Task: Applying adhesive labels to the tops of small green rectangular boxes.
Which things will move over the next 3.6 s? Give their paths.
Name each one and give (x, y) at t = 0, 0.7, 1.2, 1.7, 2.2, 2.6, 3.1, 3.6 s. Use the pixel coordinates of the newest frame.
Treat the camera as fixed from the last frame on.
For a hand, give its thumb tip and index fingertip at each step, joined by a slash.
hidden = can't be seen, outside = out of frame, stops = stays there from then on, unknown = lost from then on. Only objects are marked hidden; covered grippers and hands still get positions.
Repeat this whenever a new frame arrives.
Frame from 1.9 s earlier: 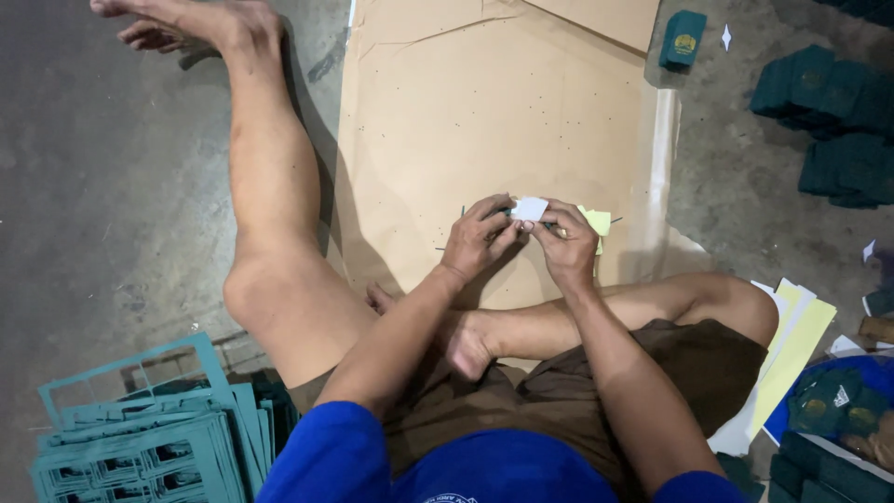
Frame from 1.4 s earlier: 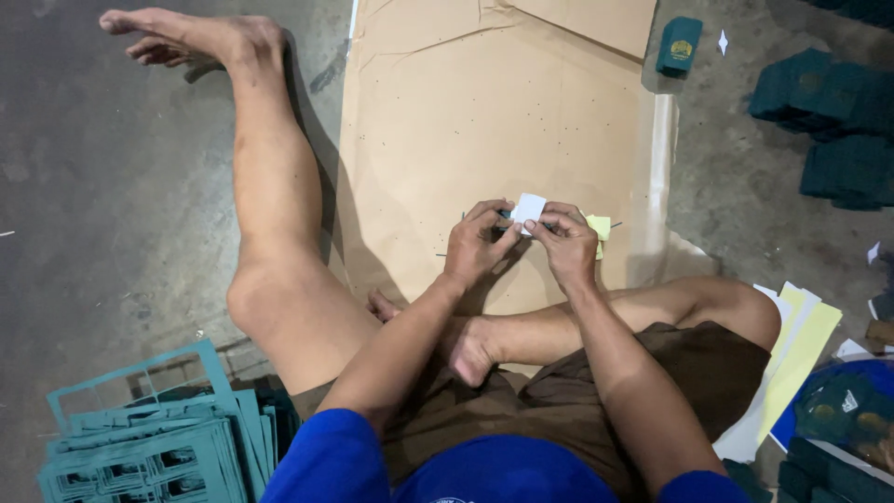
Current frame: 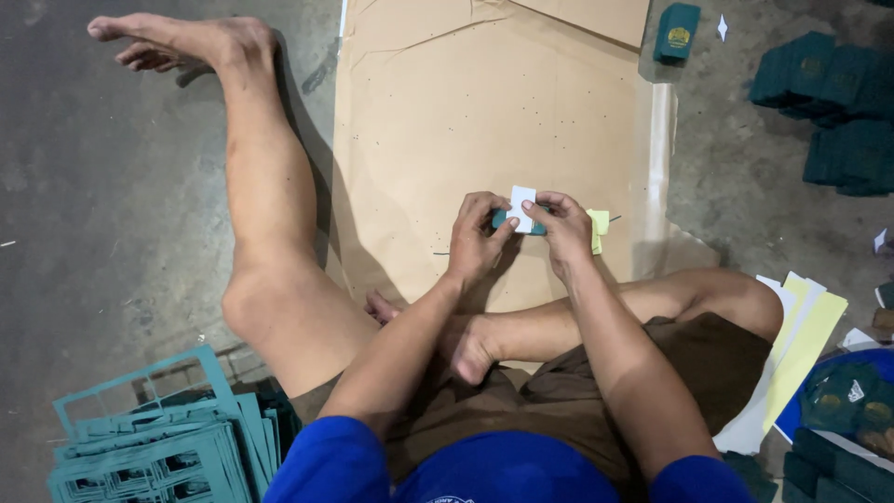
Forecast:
green card stack with white band: (517, 221) (524, 224) (527, 218) (531, 212) (513, 239) (508, 246) (519, 241) (570, 207)
white adhesive paper band: (522, 208) (514, 220) (516, 219) (519, 218) (510, 233) (503, 246) (521, 239) (570, 209)
left hand: (516, 222)/(505, 206) (513, 238)/(512, 213) (515, 252)/(516, 210) (508, 239)/(512, 192) (512, 258)/(513, 205) (511, 260)/(508, 206) (508, 270)/(519, 219) (551, 196)/(553, 154)
right hand: (527, 206)/(535, 198) (521, 205)/(536, 187) (530, 252)/(522, 209) (525, 236)/(523, 187) (517, 261)/(521, 190) (511, 276)/(505, 209) (534, 262)/(529, 202) (579, 234)/(576, 196)

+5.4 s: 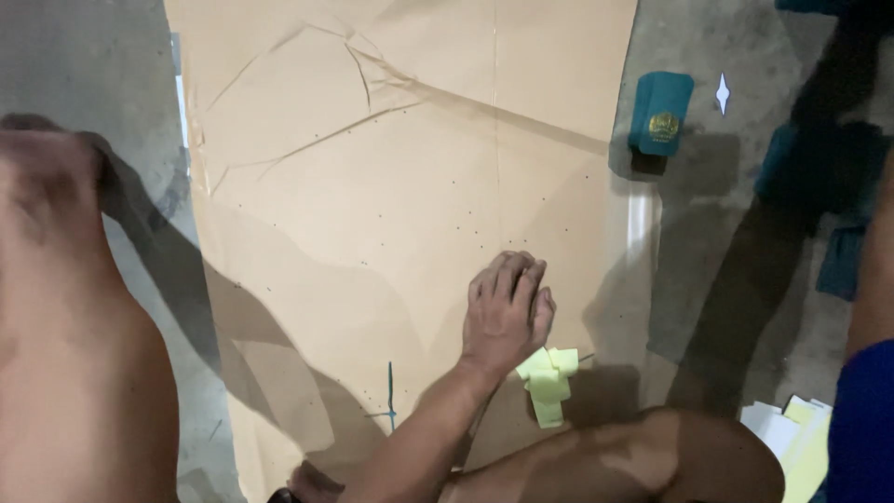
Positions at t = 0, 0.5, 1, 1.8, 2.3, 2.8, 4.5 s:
left hand: (544, 296)/(537, 264) (546, 288)/(542, 258) (548, 293)/(541, 265) (538, 406)/(544, 376) (505, 442)/(486, 394) (504, 454)/(481, 403) (533, 476)/(521, 419)

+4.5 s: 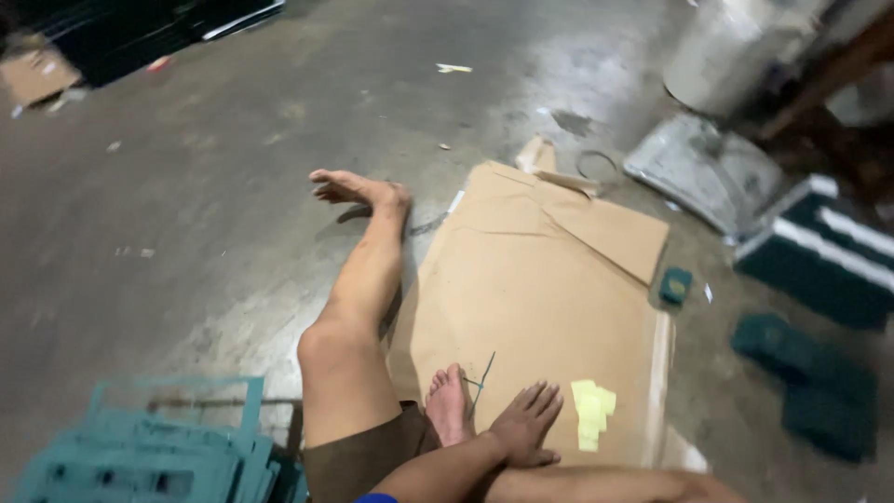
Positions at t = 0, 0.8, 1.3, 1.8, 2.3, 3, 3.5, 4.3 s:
green card stack with gold emblem: (757, 337) (757, 337) (757, 337) (757, 337) (757, 337) (725, 323) stops
long yellow adhesive strip: hidden (613, 332) (503, 357) (505, 344) (552, 277) stops
left hand: (556, 460)/(559, 395) (601, 371)/(625, 386) (515, 338)/(511, 349) (420, 62)/(373, 64) (741, 286)/(730, 271) (744, 315)/(728, 302) (735, 315)/(715, 301) (733, 319)/(713, 302)

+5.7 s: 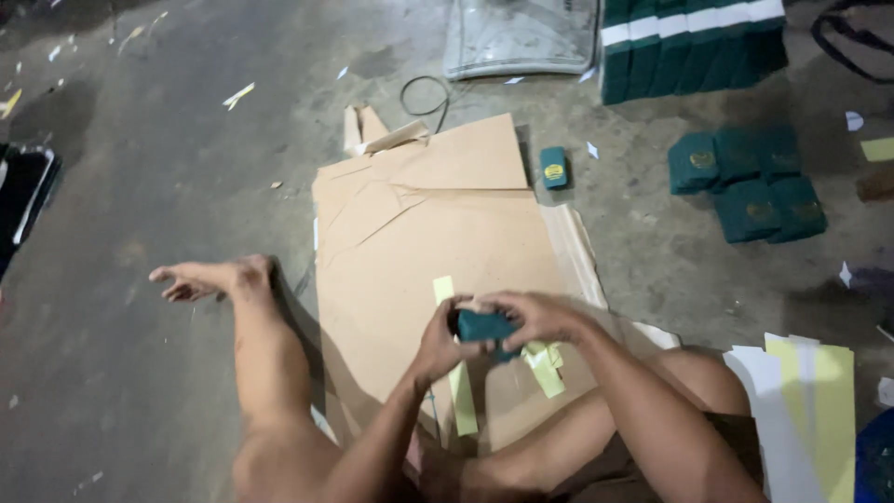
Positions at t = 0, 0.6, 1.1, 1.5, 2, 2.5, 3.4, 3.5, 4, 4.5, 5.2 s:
green card stack with gold emblem: (485, 330) (462, 406) (485, 346) (440, 324) (430, 359) (420, 367) (424, 354) (414, 365) (421, 365) (425, 359) (445, 343)
long yellow adhesive strip: (457, 366) (457, 366) (460, 337) (479, 374) stops
left hand: (491, 347)/(466, 297) (468, 403)/(431, 353) (475, 408)/(473, 368) (452, 382)/(440, 349) (454, 374)/(434, 332) (446, 367)/(432, 328) (464, 369)/(438, 333) (465, 369)/(441, 333) (463, 368)/(440, 331) (457, 375)/(437, 337) (459, 349)/(457, 354)
right hand: (507, 350)/(479, 299) (494, 399)/(482, 382) (511, 336)/(492, 325) (462, 328)/(450, 280) (448, 361)/(432, 313) (445, 371)/(417, 316) (451, 370)/(418, 305) (460, 373)/(428, 319) (460, 373)/(427, 327) (473, 367)/(449, 320) (476, 338)/(478, 335)

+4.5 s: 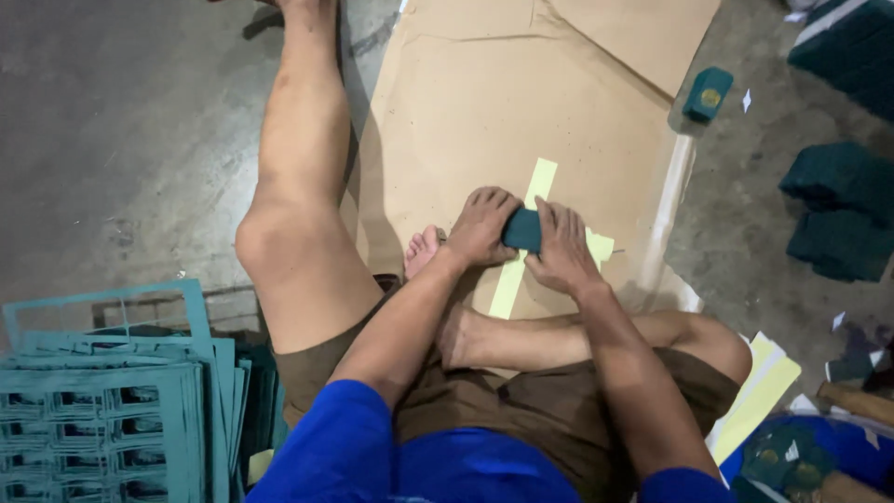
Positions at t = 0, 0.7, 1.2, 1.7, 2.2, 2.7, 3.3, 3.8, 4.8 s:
green card stack with gold emblem: (522, 231) (544, 222) (558, 228) (582, 227) (567, 227) stops
long yellow adhesive strip: (517, 263) (517, 263) (517, 263) (517, 263) (517, 263) (517, 263) (536, 233) (534, 225) (550, 191)
left hand: (510, 254)/(518, 207) (522, 228)/(509, 230) (529, 232)/(509, 236) (523, 245)/(543, 198) (518, 240)/(527, 204) (505, 237)/(508, 200) (525, 264)/(509, 261) (517, 245)/(521, 238) (520, 246)/(517, 244)
right hand: (530, 255)/(542, 197) (547, 230)/(542, 225) (549, 236)/(546, 232) (574, 242)/(584, 219) (563, 249)/(565, 231) (572, 258)/(577, 228) (537, 265)/(536, 256) (535, 265)/(533, 243) (527, 251)/(525, 247)

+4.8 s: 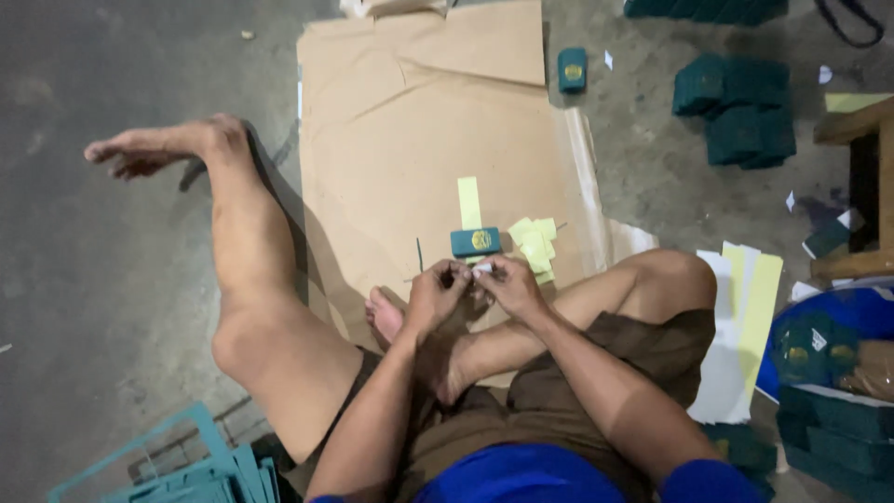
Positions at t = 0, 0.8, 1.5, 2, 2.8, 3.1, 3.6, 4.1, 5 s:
long yellow adhesive strip: (471, 217) (471, 235) (471, 234) (471, 235) (465, 236) (468, 273) (459, 236) (468, 281) (474, 277)
small yellow backing paper piece: hidden hidden hidden hidden hidden hidden (479, 287) (478, 297) (537, 251)
left hand: (467, 273)/(464, 272) (470, 288)/(472, 289) (472, 291)/(471, 293) (471, 292)/(469, 292) (464, 286)/(465, 288) (458, 276)/(454, 276) (464, 282)/(462, 278) (472, 296)/(475, 310) (474, 298)/(484, 309)
right hand: (477, 275)/(474, 271) (480, 288)/(478, 285) (481, 292)/(477, 288) (480, 294)/(477, 290) (486, 297)/(476, 290) (484, 304)/(477, 293) (475, 294)/(478, 280) (474, 302)/(475, 292) (525, 259)/(531, 244)

